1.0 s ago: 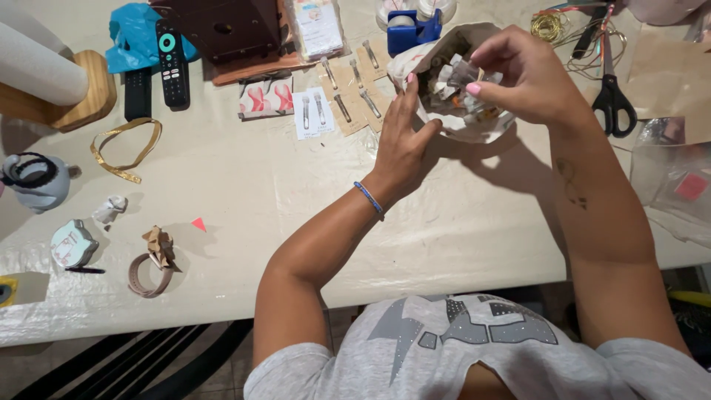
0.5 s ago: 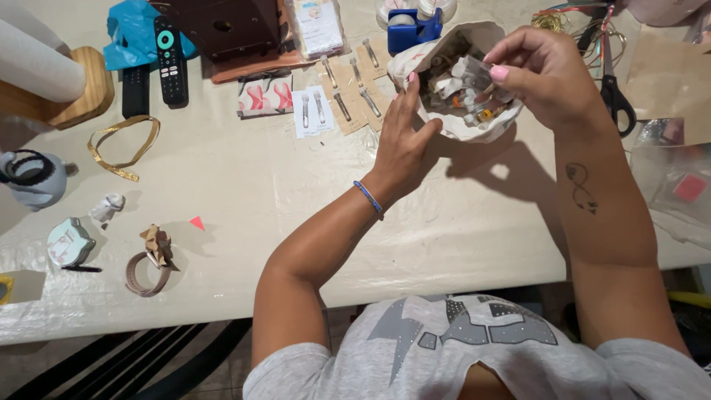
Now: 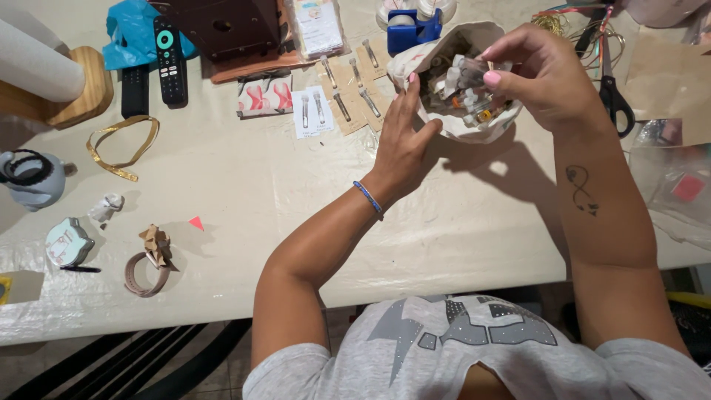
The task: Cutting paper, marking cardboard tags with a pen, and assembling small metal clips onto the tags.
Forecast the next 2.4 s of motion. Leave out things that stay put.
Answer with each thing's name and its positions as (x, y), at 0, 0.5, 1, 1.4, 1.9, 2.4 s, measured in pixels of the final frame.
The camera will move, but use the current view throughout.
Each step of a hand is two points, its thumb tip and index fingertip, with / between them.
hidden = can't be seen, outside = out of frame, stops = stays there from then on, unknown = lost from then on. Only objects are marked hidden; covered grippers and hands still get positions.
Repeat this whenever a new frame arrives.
rubber-banded bundle of clear vials: (474, 73) (479, 59) (478, 59) (476, 62) (476, 63) (483, 47)
right hand: (484, 78)/(490, 58) (481, 80)/(489, 44) (481, 75)/(488, 41) (480, 77)/(483, 43) (479, 76)/(483, 42) (484, 64)/(503, 39)

